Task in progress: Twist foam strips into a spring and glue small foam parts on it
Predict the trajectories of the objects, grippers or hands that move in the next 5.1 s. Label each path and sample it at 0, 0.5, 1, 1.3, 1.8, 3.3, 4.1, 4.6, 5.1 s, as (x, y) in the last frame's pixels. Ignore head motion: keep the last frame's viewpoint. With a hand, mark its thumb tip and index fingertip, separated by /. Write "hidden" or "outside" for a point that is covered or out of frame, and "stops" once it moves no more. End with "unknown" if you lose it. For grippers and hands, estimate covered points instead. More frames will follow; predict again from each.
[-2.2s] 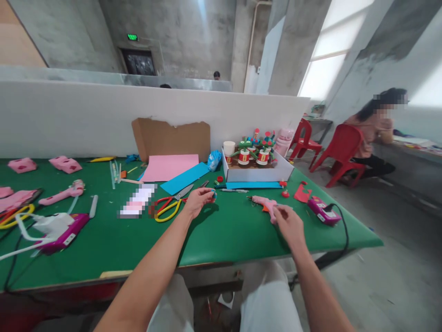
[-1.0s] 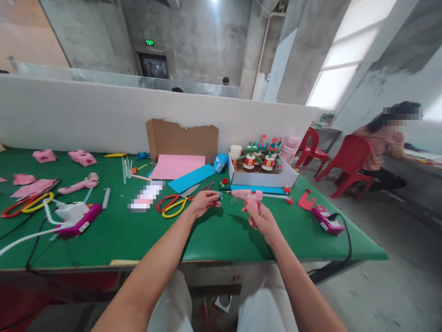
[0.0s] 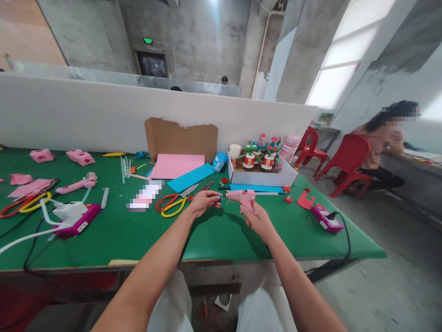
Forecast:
pink hot glue gun: (244, 197) (244, 198) (244, 197) (244, 197) (245, 198) (280, 207) stops
blue-green twisted foam spring: (220, 196) (220, 196) (220, 195) (220, 195) (220, 195) (215, 188) (220, 190) (221, 192) (219, 194)
left hand: (223, 197)/(221, 196) (223, 198)/(222, 196) (223, 199)/(222, 196) (223, 198)/(222, 196) (222, 197)/(222, 196) (216, 189)/(214, 186) (217, 189)/(217, 186) (221, 196)/(220, 187) (219, 196)/(220, 192)
right hand: (240, 206)/(241, 208) (240, 206)/(240, 206) (239, 206)/(240, 206) (240, 206)/(243, 208) (240, 207)/(243, 208) (214, 194)/(212, 191) (222, 188)/(220, 187) (221, 190)/(219, 191) (219, 191)/(217, 194)

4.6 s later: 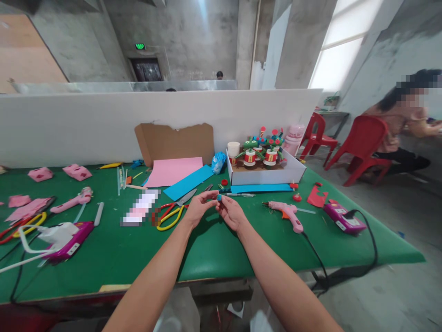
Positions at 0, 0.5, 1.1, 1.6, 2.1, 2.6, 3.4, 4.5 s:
left hand: (219, 202)/(218, 192) (218, 202)/(219, 197) (216, 200)/(218, 199) stops
right hand: (219, 195)/(217, 196) (216, 197)/(215, 200) (216, 200)/(217, 199) (216, 200)/(217, 199) (214, 201)/(215, 200) (213, 202)/(215, 200) (213, 203)/(215, 201) (216, 199)/(218, 198)

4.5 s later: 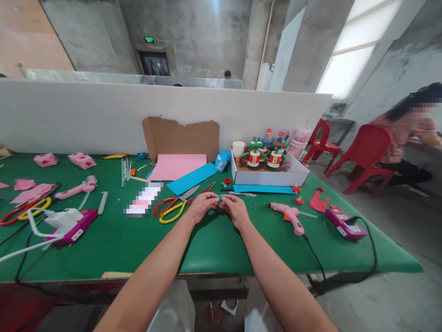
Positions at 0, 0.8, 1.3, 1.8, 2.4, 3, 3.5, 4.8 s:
left hand: (222, 200)/(219, 199) (222, 197)/(218, 200) (217, 194)/(215, 198) (219, 196)/(218, 203) (215, 192)/(212, 198) (218, 195)/(215, 201) (211, 188)/(210, 192) (224, 197)/(214, 202)
right hand: (220, 197)/(221, 196) (220, 197)/(221, 195) (221, 197)/(222, 196) (221, 198)/(221, 197) (223, 194)/(225, 193) (221, 196)/(224, 196) (227, 195)/(228, 191) (221, 196)/(222, 199)

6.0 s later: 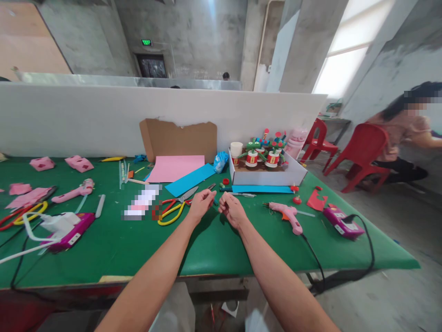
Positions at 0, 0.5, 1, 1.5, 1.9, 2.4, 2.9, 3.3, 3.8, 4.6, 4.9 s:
blue-green twisted foam spring: (222, 196) (220, 197) (217, 199) (223, 198) (213, 205) (214, 201) (224, 193) (222, 194) stops
left hand: (217, 191)/(211, 201) (215, 189)/(212, 202) (221, 196)/(215, 207) (217, 190)/(215, 203) (211, 186)/(210, 198) (205, 195)/(212, 192) (203, 184)/(207, 186) (205, 183)/(206, 191) (217, 197)/(216, 190) (215, 195)/(215, 190) (214, 195)/(215, 189)
right hand: (223, 192)/(225, 203) (219, 196)/(219, 196) (218, 196)/(219, 198) (223, 192)/(224, 197) (208, 210)/(211, 213) (212, 206)/(214, 200) (225, 191)/(227, 191) (224, 192)/(227, 191) (219, 198)/(220, 193) (225, 192)/(224, 189) (229, 189)/(227, 187)

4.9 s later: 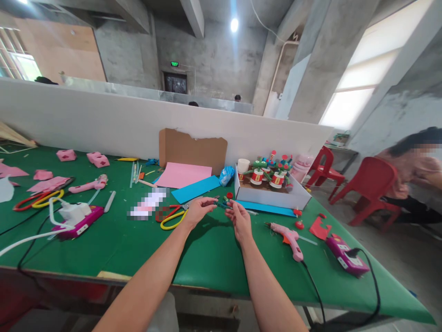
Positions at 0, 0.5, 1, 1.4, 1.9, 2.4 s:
right hand: (232, 203)/(230, 201) (221, 209)/(223, 207) (228, 205)/(228, 204) (221, 209)/(221, 210) (248, 204)/(245, 203) (247, 206)/(243, 204)

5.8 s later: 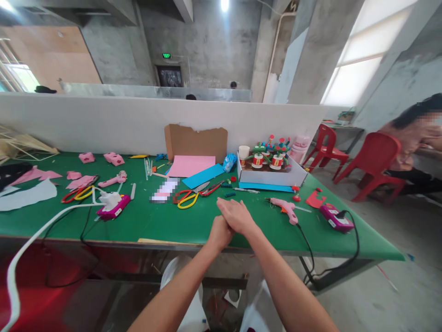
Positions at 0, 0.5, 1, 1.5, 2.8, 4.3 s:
blue-green twisted foam spring: (230, 196) (230, 196) (230, 196) (230, 190) (224, 180) (226, 182)
left hand: (243, 219)/(242, 220) (226, 200)/(227, 211) (210, 187)/(215, 184) (215, 189)/(215, 186) (229, 187)/(226, 191) (224, 184)/(220, 193)
right hand: (215, 204)/(214, 200) (221, 203)/(216, 194) (246, 178)/(240, 179) (229, 191)/(228, 189) (226, 183)/(228, 187) (230, 181)/(230, 185)

